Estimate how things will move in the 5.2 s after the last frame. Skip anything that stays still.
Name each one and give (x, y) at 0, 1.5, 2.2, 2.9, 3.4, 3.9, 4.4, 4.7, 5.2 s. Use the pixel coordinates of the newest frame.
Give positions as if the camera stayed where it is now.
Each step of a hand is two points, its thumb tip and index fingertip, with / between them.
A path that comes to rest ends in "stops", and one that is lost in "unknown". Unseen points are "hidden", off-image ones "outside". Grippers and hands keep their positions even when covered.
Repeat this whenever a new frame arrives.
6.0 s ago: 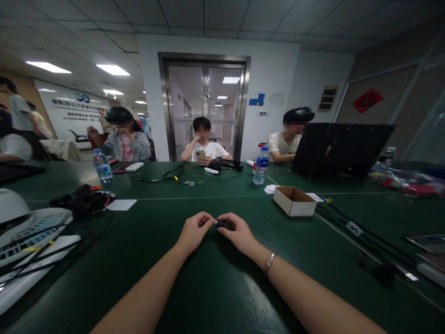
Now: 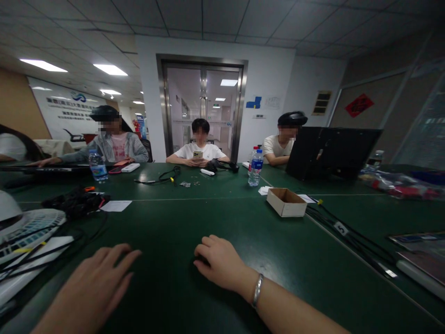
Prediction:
right hand: (197, 266)/(198, 258) (214, 244)/(211, 238) stops

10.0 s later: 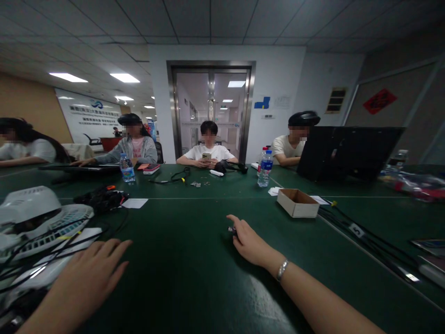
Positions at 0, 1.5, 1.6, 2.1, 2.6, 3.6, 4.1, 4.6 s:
long black connector with silver tip: (234, 231) (230, 236) (231, 236) (232, 233) (230, 234) (264, 226) (312, 246) (369, 270)
left hand: (120, 263)/(128, 247) (222, 225)/(220, 241) (222, 226)/(222, 231) (222, 228)/(221, 233) (221, 227)/(217, 239) (146, 242)/(146, 235) unknown
right hand: (234, 238)/(227, 216) (230, 241)/(224, 235) (230, 240)/(224, 233) (230, 239)/(225, 232) (230, 239)/(224, 234) (263, 226)/(263, 229) unknown

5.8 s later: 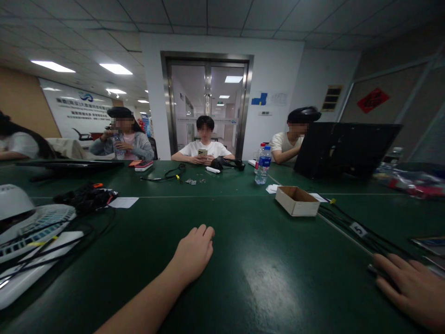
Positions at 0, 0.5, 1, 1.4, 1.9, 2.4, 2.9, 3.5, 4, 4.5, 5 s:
long black connector with silver tip: hidden (383, 277) (390, 280) (397, 284) stops
small silver metal fitting: hidden hidden (213, 235) (200, 223) (211, 226) (209, 231) (209, 232) (204, 224) (211, 230) stops
left hand: (212, 243)/(215, 238) (212, 243)/(216, 238) (214, 238)/(219, 233) (199, 224)/(204, 221) (215, 229)/(211, 226) (212, 234)/(213, 232) (209, 229)/(207, 241) (203, 221)/(204, 233) (210, 228)/(211, 232) (211, 230)/(212, 229) (209, 232)/(212, 227)

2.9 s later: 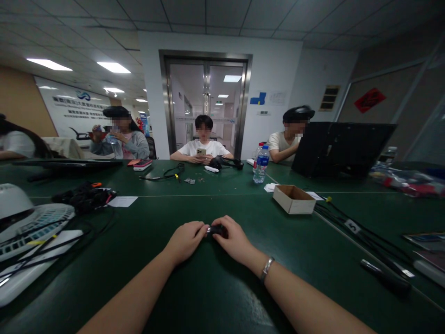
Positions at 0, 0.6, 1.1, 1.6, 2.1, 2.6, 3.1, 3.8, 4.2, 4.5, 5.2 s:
small silver metal fitting: (208, 229) (203, 221) (209, 227) stops
left hand: (208, 226)/(206, 238) (201, 218)/(203, 231) (208, 226)/(210, 229) (210, 227)/(211, 226) (207, 229)/(210, 225) (207, 230)/(210, 224) (209, 227)/(209, 225) (208, 227)/(209, 224) (209, 229)/(210, 223) (209, 228)/(209, 224) (208, 223)/(208, 222)

